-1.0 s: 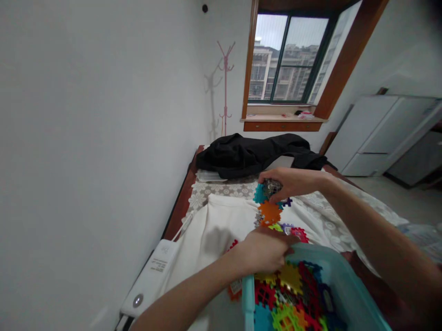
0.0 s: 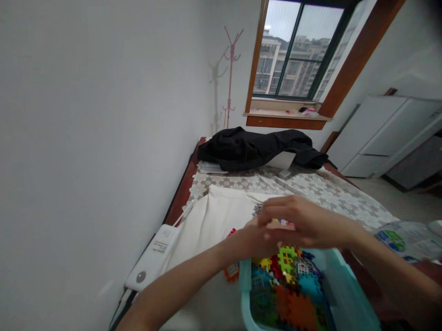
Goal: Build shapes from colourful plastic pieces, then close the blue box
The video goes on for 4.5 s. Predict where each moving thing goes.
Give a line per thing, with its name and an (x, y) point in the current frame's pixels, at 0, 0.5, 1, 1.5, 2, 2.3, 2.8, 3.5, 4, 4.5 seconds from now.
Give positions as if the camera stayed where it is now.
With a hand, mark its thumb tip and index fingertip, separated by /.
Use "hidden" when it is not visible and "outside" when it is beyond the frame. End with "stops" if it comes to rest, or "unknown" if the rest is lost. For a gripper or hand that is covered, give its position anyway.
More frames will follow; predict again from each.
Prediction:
light blue plastic box: (300, 292) (315, 288) (316, 290) (298, 283) (295, 274) stops
bunch of red, green and grey plastic pieces: hidden (255, 228) (258, 228) (260, 220) (260, 218) (263, 219) (262, 218) (265, 219) stops
orange piece with white window: (232, 270) (229, 264) (242, 234) (249, 227) (246, 213) stops
left hand: (281, 240)/(283, 239) (292, 269)/(297, 260) (294, 268)/(302, 250) (282, 258)/(291, 247) (281, 243)/(286, 239) (284, 241)/(286, 239) (285, 240)/(288, 237) (285, 240)/(291, 234) stops
right hand: (264, 237)/(256, 233) (235, 275)/(217, 258) (243, 243)/(231, 231) (264, 234)/(250, 217) (264, 232)/(256, 206) (266, 229)/(258, 209) (266, 230)/(258, 210) (266, 229)/(261, 211) (265, 230)/(260, 210) (266, 227)/(262, 214)

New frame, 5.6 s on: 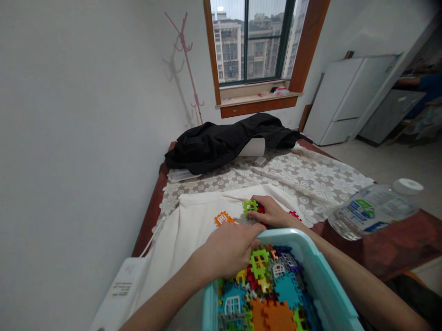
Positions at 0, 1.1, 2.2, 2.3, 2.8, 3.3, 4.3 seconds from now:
light blue plastic box: (273, 287) (272, 291) (272, 289) (272, 288) (267, 288) (263, 294) (263, 300)
bunch of red, green and grey plastic pieces: (253, 210) (286, 183) (253, 297) (253, 297) hidden hidden hidden
bunch of red, blue and purple plastic pieces: hidden (289, 224) (288, 219) (289, 221) (281, 226) (286, 233) (302, 245)
left hand: (257, 244)/(262, 239) (256, 245)/(256, 242) (256, 246)/(252, 244) (257, 246)/(252, 244) (258, 252)/(255, 249) (259, 260)/(252, 260) (259, 264)/(252, 262)
right hand: (247, 213)/(255, 211) (284, 165)/(283, 169) (287, 221)/(279, 211) (283, 230)/(274, 213) (278, 226)/(273, 219) (280, 238)/(275, 228) (294, 250)/(294, 244)

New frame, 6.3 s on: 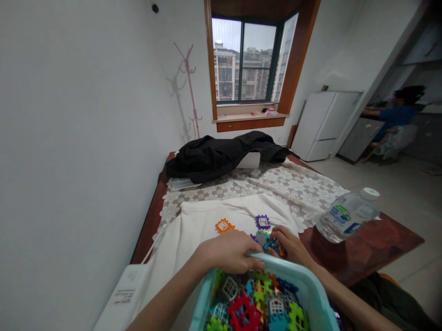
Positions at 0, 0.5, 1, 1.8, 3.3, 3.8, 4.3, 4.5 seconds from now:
bunch of red, blue and purple plastic pieces: (271, 245) (259, 239) (259, 237) (265, 228) (277, 307) (274, 314) hidden hidden
purple piece with white window: (262, 222) (262, 222) (264, 221) (263, 227) (250, 297) stops
yellow plastic piece: hidden hidden hidden hidden (272, 237) (275, 237) (260, 253) (243, 230)
light blue plastic piece: hidden hidden hidden hidden hidden (260, 250) (241, 238) (233, 232)
left hand: (262, 270)/(258, 267) (262, 270)/(259, 267) (262, 269)/(258, 266) (262, 269)/(255, 266) (260, 267)/(254, 265) (255, 278)/(251, 274) (256, 281)/(251, 277) (257, 283)/(250, 276)
right hand: (271, 247)/(269, 241) (252, 245)/(246, 240) (256, 242)/(253, 235) (266, 233)/(259, 218) (289, 320)/(262, 294) (275, 244)/(271, 237) (260, 265)/(251, 253) (241, 239)/(240, 232)

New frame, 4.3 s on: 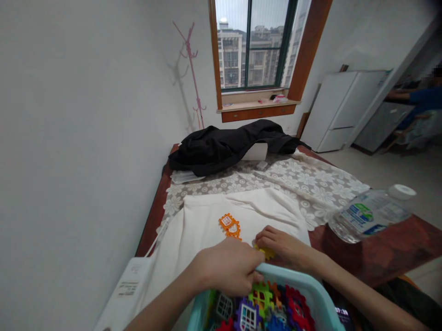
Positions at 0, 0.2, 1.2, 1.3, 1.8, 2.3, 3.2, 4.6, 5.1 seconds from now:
light blue plastic box: (266, 308) (266, 304) (290, 305) (293, 306) (291, 313) (284, 316) (285, 315) (279, 311) (265, 285)
orange piece with white window: (227, 221) (227, 221) (230, 228) (231, 227) (236, 226) (235, 226) (233, 228) (239, 209) (240, 204)
orange piece with heart cutout: (233, 230) (233, 230) (234, 246) (235, 243) (238, 208) (238, 212) (247, 209) (242, 208) (243, 203)
yellow plastic piece: (265, 250) (247, 226) (237, 226) (237, 225) (244, 208) (247, 211) (249, 209) (247, 206) (249, 203)
light blue plastic piece: (245, 236) (236, 230) (231, 236) (232, 234) (236, 211) (240, 216) (240, 207) (238, 202) (240, 199)
left hand: (260, 284)/(255, 278) (261, 285)/(254, 277) (266, 294)/(264, 288) (268, 296)/(269, 289) (269, 295)/(270, 289) (275, 294)/(269, 287) (272, 293)/(269, 286) (268, 279)/(263, 278) (242, 206)/(237, 214)
right hand: (265, 262)/(255, 250) (245, 236)/(244, 228) (235, 243)/(235, 229) (235, 238)/(236, 226) (237, 216)/(241, 209) (246, 220)/(240, 211) (245, 216)/(244, 207) (244, 213)/(246, 204) (244, 210)/(247, 200)

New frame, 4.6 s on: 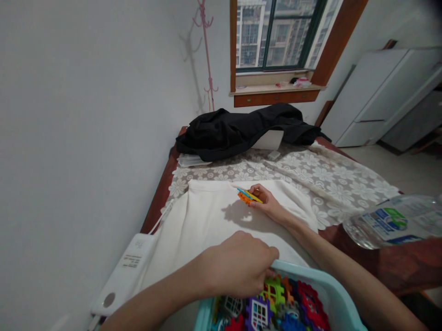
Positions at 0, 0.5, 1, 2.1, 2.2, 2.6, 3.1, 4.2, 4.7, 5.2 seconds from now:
light blue plastic box: (278, 306) (266, 280) stops
orange piece with white window: (244, 199) (245, 193) (236, 192) (242, 196) (241, 194) (243, 192) (243, 189) (237, 191) (239, 191) (241, 192)
orange piece with heart cutout: (248, 198) (249, 193) (239, 195) (244, 200) (244, 199) (245, 195) (244, 194) (241, 193) (243, 194) (245, 196)
yellow plastic piece: (253, 196) (256, 193) (249, 192) (259, 189) (261, 187) (277, 217) (255, 192) (246, 191) stops
light blue plastic piece: (244, 191) (246, 188) (241, 188) (247, 187) (251, 184) (271, 265) (265, 291) stops
left hand: (270, 275)/(264, 272) (248, 196)/(242, 203) (249, 197)/(245, 189) (246, 197)/(245, 189) (245, 197)/(244, 187) (245, 193)/(242, 185) (247, 196)/(241, 185) (247, 198)/(242, 187) stops
right hand: (249, 203)/(252, 194) (249, 200)/(253, 190) (245, 200)/(247, 191) (251, 194)/(257, 186) (253, 192)/(259, 185) (280, 236)/(263, 216) (249, 198)/(249, 180) (248, 200)/(244, 193) (249, 202)/(244, 193) (249, 201)/(247, 195)

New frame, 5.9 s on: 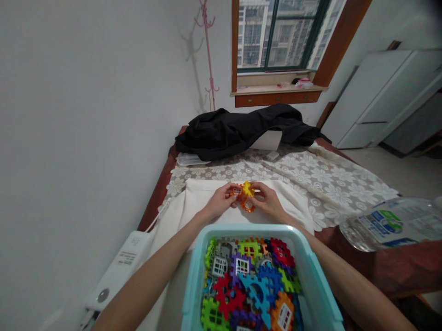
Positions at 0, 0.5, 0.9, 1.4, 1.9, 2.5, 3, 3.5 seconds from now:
orange piece with white window: (236, 190) (239, 191) (237, 185) (232, 184) (231, 184) (237, 187) (245, 192) (248, 193)
yellow plastic piece: (248, 189) (250, 187) (249, 189) (245, 199) stops
left hand: (241, 197)/(241, 190) (247, 217)/(246, 194) (240, 206)/(243, 187) (230, 195)/(238, 185) (235, 192)/(236, 183) (239, 196)/(238, 182) (245, 205)/(242, 182) (243, 209)/(243, 186)
right hand: (248, 198)/(248, 189) (249, 194)/(252, 188) (249, 195)/(250, 189) (247, 208)/(243, 201) (245, 208)/(244, 200) (244, 208)/(244, 192) (248, 200)/(247, 189) (249, 198)/(251, 193)

